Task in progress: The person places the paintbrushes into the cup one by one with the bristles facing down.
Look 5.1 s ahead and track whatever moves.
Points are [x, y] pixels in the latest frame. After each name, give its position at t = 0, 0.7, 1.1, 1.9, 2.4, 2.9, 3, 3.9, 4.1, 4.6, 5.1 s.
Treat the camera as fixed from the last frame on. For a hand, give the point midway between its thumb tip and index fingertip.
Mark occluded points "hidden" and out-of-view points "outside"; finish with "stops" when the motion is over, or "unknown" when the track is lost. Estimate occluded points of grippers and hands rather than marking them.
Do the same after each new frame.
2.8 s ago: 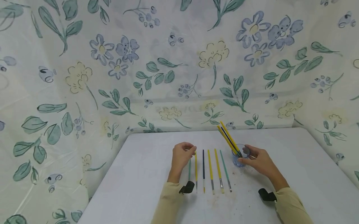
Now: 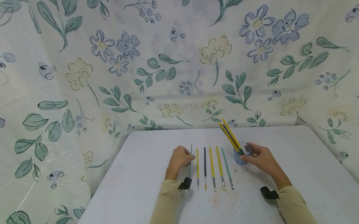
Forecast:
thin teal paintbrush: [190, 162] [196, 156] [198, 155] [206, 144] [213, 139] [219, 136] [220, 136] [229, 139] [230, 140] [231, 141] [231, 143]
left hand: [183, 157] [186, 148] [188, 147] [193, 137] [199, 134] [206, 131] [207, 131] [215, 133] [216, 134] [218, 136] [218, 137]

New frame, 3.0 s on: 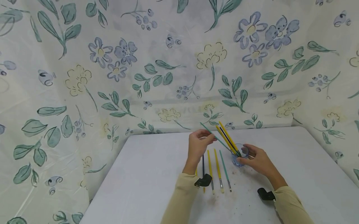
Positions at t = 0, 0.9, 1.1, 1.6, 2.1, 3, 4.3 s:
thin teal paintbrush: [217, 138] [226, 142] [227, 142] [228, 144] stops
left hand: [204, 134] [212, 135] [213, 136] [215, 138] [215, 140] [200, 143] [186, 152]

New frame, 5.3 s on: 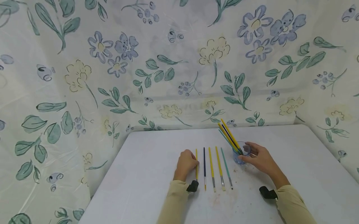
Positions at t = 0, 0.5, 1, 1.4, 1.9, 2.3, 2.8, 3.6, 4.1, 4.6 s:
thin yellow paintbrush: [196, 169] [193, 170] [190, 170] [191, 168] [195, 162] [199, 158] [205, 153] [212, 146] [216, 141] [220, 139]
left hand: [187, 161] [185, 163] [184, 163] [185, 163] [188, 156] [189, 151] [193, 146] [198, 141] [201, 137] [205, 135]

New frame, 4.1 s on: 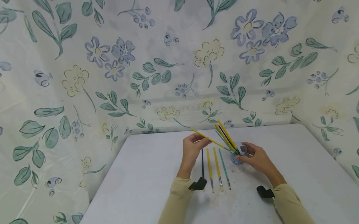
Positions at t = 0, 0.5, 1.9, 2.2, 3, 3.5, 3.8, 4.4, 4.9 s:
thin yellow paintbrush: [213, 141] [217, 140] [226, 143] [226, 144] stops
left hand: [198, 137] [202, 135] [212, 139] [212, 140] [208, 141] [194, 144] [191, 145] [191, 154] [192, 162]

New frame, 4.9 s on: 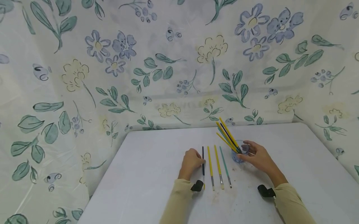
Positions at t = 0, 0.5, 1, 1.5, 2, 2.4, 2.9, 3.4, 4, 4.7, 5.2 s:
dark navy paintbrush: [204, 167] [199, 169] [196, 169] [199, 161] [203, 152] [206, 146] [209, 142] [214, 140] [221, 142] [226, 143] [227, 144]
left hand: [193, 160] [191, 161] [189, 161] [191, 153] [192, 144] [194, 142] [197, 139] [202, 138] [209, 140] [214, 141] [215, 142]

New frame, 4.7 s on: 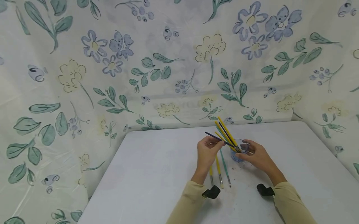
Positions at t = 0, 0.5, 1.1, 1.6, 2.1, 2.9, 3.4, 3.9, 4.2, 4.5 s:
yellow flat paintbrush: [211, 169] [211, 169] [211, 169] [211, 169] [211, 169] [211, 169] [209, 167] [206, 169] [205, 166] [203, 160]
left hand: [213, 140] [214, 141] [214, 142] [199, 136] [196, 141] [198, 154] [198, 160] [197, 161] [196, 160] [192, 151]

